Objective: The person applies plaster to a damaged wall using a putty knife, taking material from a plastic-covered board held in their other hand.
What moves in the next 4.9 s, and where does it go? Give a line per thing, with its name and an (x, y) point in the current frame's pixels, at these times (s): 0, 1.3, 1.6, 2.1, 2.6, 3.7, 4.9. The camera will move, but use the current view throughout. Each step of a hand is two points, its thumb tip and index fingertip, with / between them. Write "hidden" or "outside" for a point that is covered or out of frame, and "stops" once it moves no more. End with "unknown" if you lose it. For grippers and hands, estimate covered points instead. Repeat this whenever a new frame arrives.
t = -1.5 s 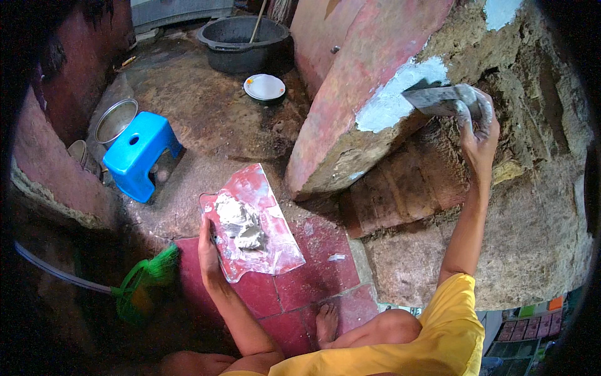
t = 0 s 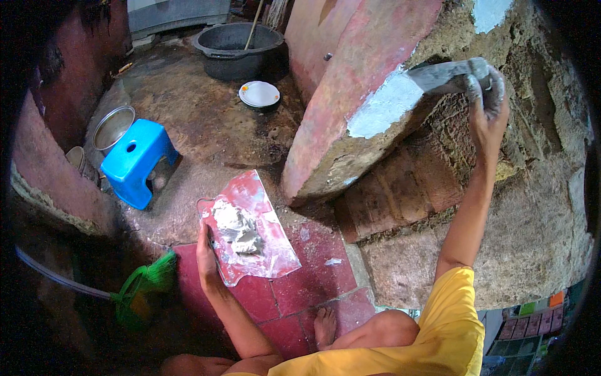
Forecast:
flat metal putty knife: (444, 76) (458, 100) (457, 83) (454, 80) (454, 77) (463, 77) (453, 69)
right hand: (473, 81)/(481, 64) (489, 106)/(490, 88) (487, 92)/(488, 77) (482, 88)/(485, 72) (480, 85)/(487, 70) (487, 86)/(491, 68) (479, 81)/(482, 64)

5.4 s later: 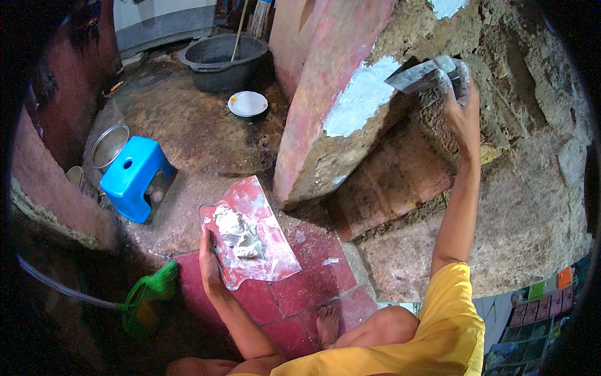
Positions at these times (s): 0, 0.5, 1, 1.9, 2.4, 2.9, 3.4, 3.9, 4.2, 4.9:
red board with plaster: (249, 235) (251, 235) (250, 233) (248, 241) (228, 232) (234, 250) (246, 251) (254, 258) (252, 255) (247, 271)
flat metal putty knife: (420, 76) (414, 76) (420, 64) (308, 206) (300, 196) (289, 208) (291, 194) (290, 202) (286, 208) (258, 224)
left hand: (203, 229)/(218, 220) (204, 229)/(219, 220) (203, 228)/(218, 218) (206, 225)/(223, 220) (188, 211)/(205, 206) (207, 209)/(220, 214) (223, 213)/(234, 220) (233, 221)/(230, 219) (230, 217)/(227, 222) (229, 231)/(234, 240)
right hand: (444, 78)/(451, 63) (445, 76)/(449, 61) (453, 68)/(458, 56) (318, 198)/(316, 191) (314, 190)/(315, 177) (298, 200)/(296, 184) (307, 186)/(307, 171) (303, 194)/(303, 179) (297, 200)/(298, 185) (260, 225)/(252, 212)

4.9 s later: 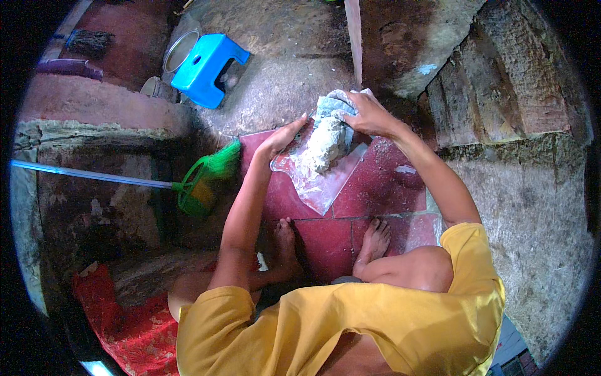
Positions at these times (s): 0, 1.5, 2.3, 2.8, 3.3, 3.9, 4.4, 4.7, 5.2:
red board with plaster: (319, 162) (314, 137) (265, 107) (281, 118) (279, 104) (323, 140) (319, 128) (308, 127) (306, 143)
flat metal putty knife: (336, 113) (342, 87) (341, 115) (378, 91) (415, 98) (420, 123) (373, 138) (362, 130) (327, 127)
left hand: (306, 117)/(312, 126) (278, 102)/(298, 99) (226, 97)/(245, 84) (241, 88)/(262, 84) (239, 68)/(265, 71) (312, 89)/(329, 97) (298, 93)/(313, 101) (284, 92)/(297, 99) (297, 103)/(311, 111)
right hand: (337, 115)/(331, 98) (372, 110)/(363, 93) (381, 136)/(358, 122) (405, 85)/(408, 56) (440, 101)/(443, 71) (433, 117)/(435, 91) (380, 131)/(379, 115) (375, 121)/(378, 95) (345, 138)/(329, 109)

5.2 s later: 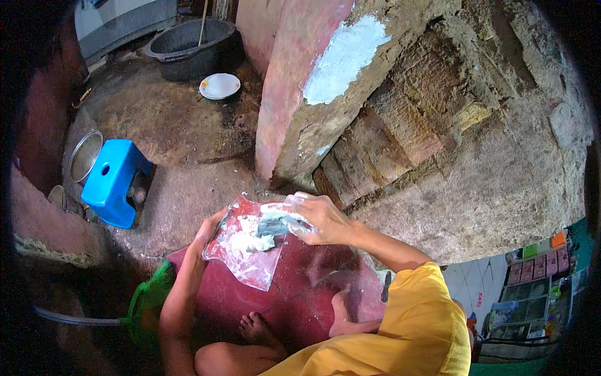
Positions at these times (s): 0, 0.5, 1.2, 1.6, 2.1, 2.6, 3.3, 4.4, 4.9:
red board with plaster: (246, 243) (243, 247) (244, 227) (238, 227) (225, 219) (235, 209) (205, 216) (215, 218) (221, 218)
flat metal putty knife: (280, 221) (269, 234) (278, 214) (273, 210) (287, 198) (308, 184) (396, 89) (373, 68) (359, 71)
left hand: (229, 210)/(240, 213) (225, 212)/(237, 213) (214, 206)/(229, 207) (207, 207)/(221, 205) (191, 201)/(208, 195) (193, 197)/(211, 192) (167, 208)/(182, 201) (177, 205)/(191, 202) (183, 205)/(197, 201)
right hand: (295, 225)/(279, 207) (286, 231)/(258, 222) (294, 219)/(271, 205) (282, 200)/(267, 186) (300, 190)/(293, 178) (326, 189)/(321, 176) (382, 107)/(398, 97) (353, 85)/(371, 68) (336, 92)/(362, 70)

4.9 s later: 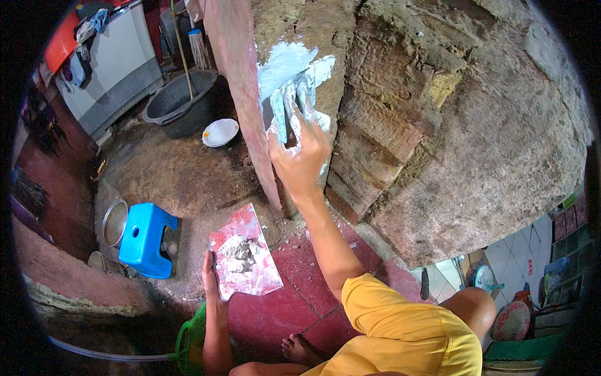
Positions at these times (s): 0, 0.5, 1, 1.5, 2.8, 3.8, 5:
red board with plaster: (243, 257) (249, 258) (248, 253) (210, 255) (218, 256) (223, 254) (223, 256)
flat metal putty knife: (291, 103) (306, 126) (289, 198) (288, 240) (333, 82) (343, 95) (326, 94)
left hand: (208, 252)/(219, 246) (213, 253)/(225, 247) (208, 246)/(221, 240) (175, 258)/(184, 244) (182, 257)/(191, 245) (185, 255)/(195, 244) (186, 254)/(196, 245)
right hand: (280, 131)/(292, 102) (309, 147)/(323, 126) (307, 217)/(305, 199) (310, 239)/(300, 233) (326, 114)/(335, 91) (336, 128)/(344, 104) (319, 123)/(320, 103)

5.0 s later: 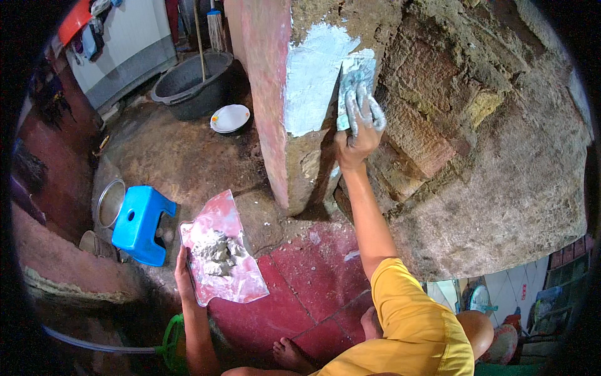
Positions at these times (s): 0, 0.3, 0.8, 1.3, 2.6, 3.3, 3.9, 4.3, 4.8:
red board with plaster: (222, 254) (222, 253) (221, 253) (222, 253) (222, 255) (230, 247) (245, 272) (245, 262) (249, 266)
flat metal putty knife: (355, 90) (352, 117) (347, 108) (341, 98) (369, 112) (318, 210) (294, 216) (287, 238) (284, 230)
left hand: (182, 249)/(194, 239) (181, 247)/(193, 238) (182, 249)/(194, 238) (183, 247)/(194, 238) (181, 249)/(194, 240) (190, 242)/(201, 237) (210, 244)/(223, 244) (211, 241)/(227, 242) (218, 244)/(232, 244)
right hand: (344, 121)/(348, 99) (343, 145)/(349, 125) (334, 138)/(341, 117) (335, 129)/(336, 108) (341, 151)/(363, 121) (333, 227)/(335, 212) (298, 203)/(291, 189) (291, 231)/(285, 218) (295, 221)/(288, 202)

